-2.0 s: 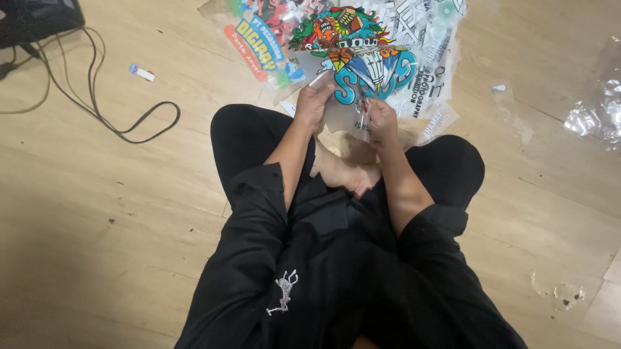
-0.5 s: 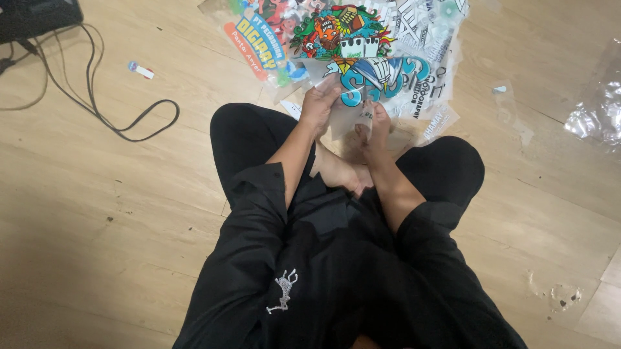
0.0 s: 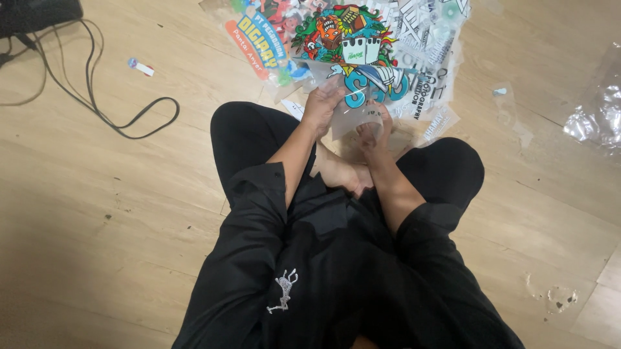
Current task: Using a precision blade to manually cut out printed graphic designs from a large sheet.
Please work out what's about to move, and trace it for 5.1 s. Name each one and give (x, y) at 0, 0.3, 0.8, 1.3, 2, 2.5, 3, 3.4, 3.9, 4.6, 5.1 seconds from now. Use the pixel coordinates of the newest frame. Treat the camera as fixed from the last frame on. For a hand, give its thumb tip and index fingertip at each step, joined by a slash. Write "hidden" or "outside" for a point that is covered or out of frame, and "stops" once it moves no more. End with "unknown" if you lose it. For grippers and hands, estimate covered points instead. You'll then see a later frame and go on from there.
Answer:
clear film sheet with colorful ship graphic: (357, 73) (356, 73) (356, 73) (360, 74) (360, 73) (358, 70) (356, 75) (354, 80) (354, 81) (352, 77) (349, 98)
small dark cutting tool: hidden hidden hidden hidden hidden (371, 96) (365, 96) (362, 98) (361, 99) (367, 108) (360, 122)
left hand: (343, 92)/(339, 75) (343, 93)/(339, 77) (346, 94)/(342, 78) (349, 97)/(344, 81) (350, 99)/(347, 83) (337, 91)/(337, 73) (331, 94)/(334, 77) (329, 94)/(332, 77) (329, 95)/(333, 78) (326, 90)/(328, 75) (330, 112)/(337, 99)
right hand: (375, 104)/(370, 109) (376, 103)/(371, 106) (375, 108)/(372, 105) (362, 113)/(364, 108) (364, 111)/(367, 104) (372, 100)/(369, 104) (370, 101)/(366, 108) (369, 101)/(370, 110) (369, 102)/(372, 106) (373, 106)/(376, 118) (367, 117)/(377, 132)

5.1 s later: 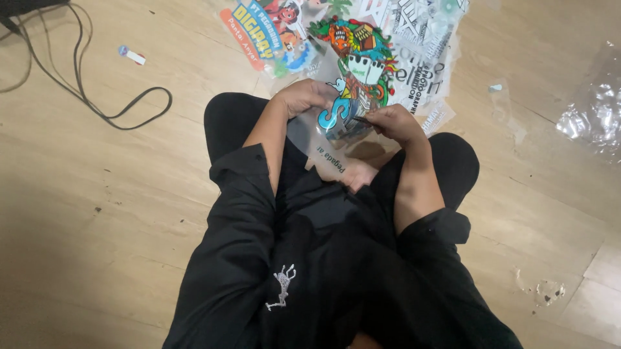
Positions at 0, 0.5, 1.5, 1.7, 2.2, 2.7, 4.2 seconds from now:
clear film sheet with colorful ship graphic: (349, 95) (350, 99) (353, 107) stops
left hand: (330, 109)/(337, 96) (330, 116)/(338, 104) (328, 113)/(338, 107) (328, 112)/(337, 105) (324, 108)/(339, 106) (325, 107)/(342, 107) (329, 106)/(346, 106)
right hand: (368, 115)/(377, 130) (361, 121)/(366, 127) (360, 126)/(365, 132) (360, 127)/(364, 132) (363, 126)/(370, 132) (361, 127)/(367, 134) (358, 128)/(364, 133)

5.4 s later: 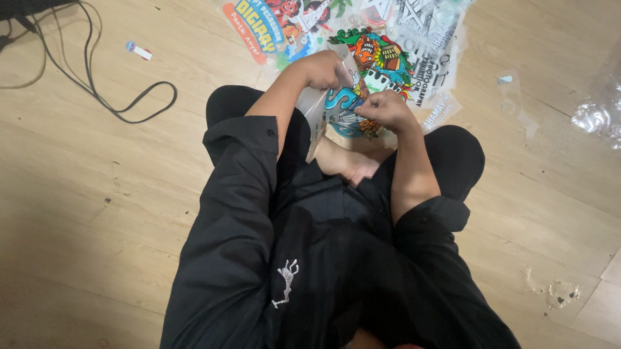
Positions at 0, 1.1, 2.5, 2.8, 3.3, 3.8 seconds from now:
clear film sheet with colorful ship graphic: (354, 93) (362, 76) stops
small dark cutting tool: (356, 105) (363, 89) (363, 88) (360, 88) stops
left hand: (330, 88)/(348, 87) (328, 77)/(337, 66) (335, 79)/(337, 65) (334, 81)/(336, 67) (338, 84)/(337, 70) (342, 82)/(332, 69)
right hand: (359, 112)/(365, 116) (373, 90)/(373, 103) (366, 88)/(369, 100) (365, 91)/(368, 100) stops

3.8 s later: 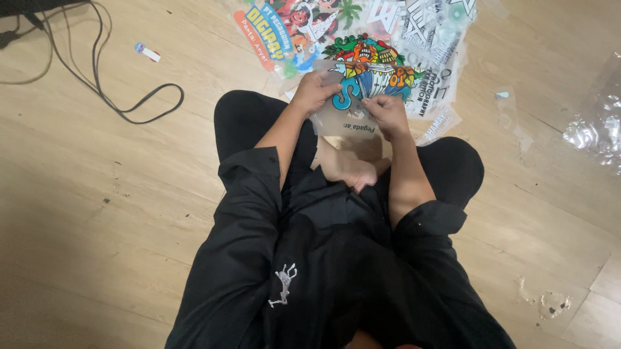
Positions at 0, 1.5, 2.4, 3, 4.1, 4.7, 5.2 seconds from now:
clear film sheet with colorful ship graphic: (364, 81) (364, 80) (368, 72) (365, 67) (370, 65) (375, 66) (376, 67)
left hand: (346, 89)/(336, 77) (345, 84)/(341, 77) (340, 79)/(339, 70) (339, 72)/(332, 67) (341, 75)/(340, 76) (346, 75)/(344, 73) (350, 84)/(346, 69)

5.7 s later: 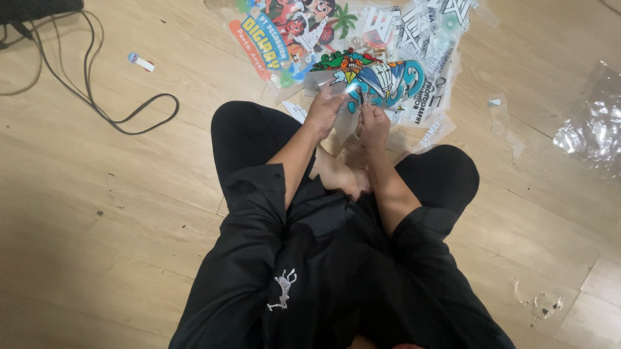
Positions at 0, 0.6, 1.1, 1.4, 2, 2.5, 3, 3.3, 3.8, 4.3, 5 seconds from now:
clear film sheet with colorful ship graphic: (369, 80) (367, 81) (367, 85) (367, 85) (366, 85) (365, 84) (365, 83) (366, 85) (365, 91) (364, 90) (351, 102)
small dark cutting tool: (363, 102) (363, 101) (363, 102) (364, 102) (365, 105) (365, 106) (365, 105) (366, 105) (367, 102) (369, 103) (356, 116)
left hand: (344, 96)/(339, 78) (343, 95)/(340, 78) (340, 92)/(339, 77) (340, 98)/(340, 82) (343, 96)/(344, 79) (343, 94)/(345, 78) (344, 94)/(345, 75) (344, 94)/(345, 78) (340, 94)/(342, 73) (337, 86)/(339, 70) (334, 95)/(350, 95)
right hand: (368, 102)/(362, 116) (368, 102)/(363, 113) (369, 102)/(369, 111) (368, 101)/(368, 111) (370, 100)/(365, 106) (373, 98)/(364, 106) (372, 98)/(365, 105) (371, 98)/(367, 104) (372, 100)/(372, 111) (374, 101)/(375, 111) (364, 113)/(362, 122)

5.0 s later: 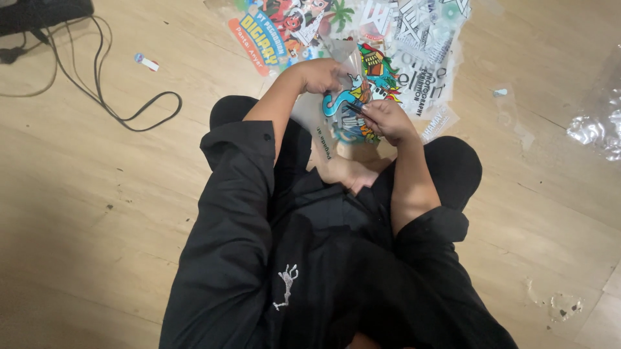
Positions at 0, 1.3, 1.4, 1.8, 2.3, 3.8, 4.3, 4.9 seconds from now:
small dark cutting tool: (358, 111) (360, 103) (360, 102) (359, 105) (357, 106) (355, 112) (359, 97) (360, 88)
left hand: (335, 90)/(352, 89) (339, 90)/(355, 80) (338, 90)/(355, 80) (337, 91)/(355, 82) (336, 94)/(353, 84) (336, 102)/(349, 100) (351, 64)/(364, 20) (344, 115)/(327, 105)
right hand: (366, 108)/(364, 117) (368, 103)/(364, 110) (368, 104)/(365, 110) (367, 107)/(366, 113) (365, 109)/(366, 116) (359, 117)/(361, 121) (365, 99)/(366, 107) (367, 89)/(367, 99)

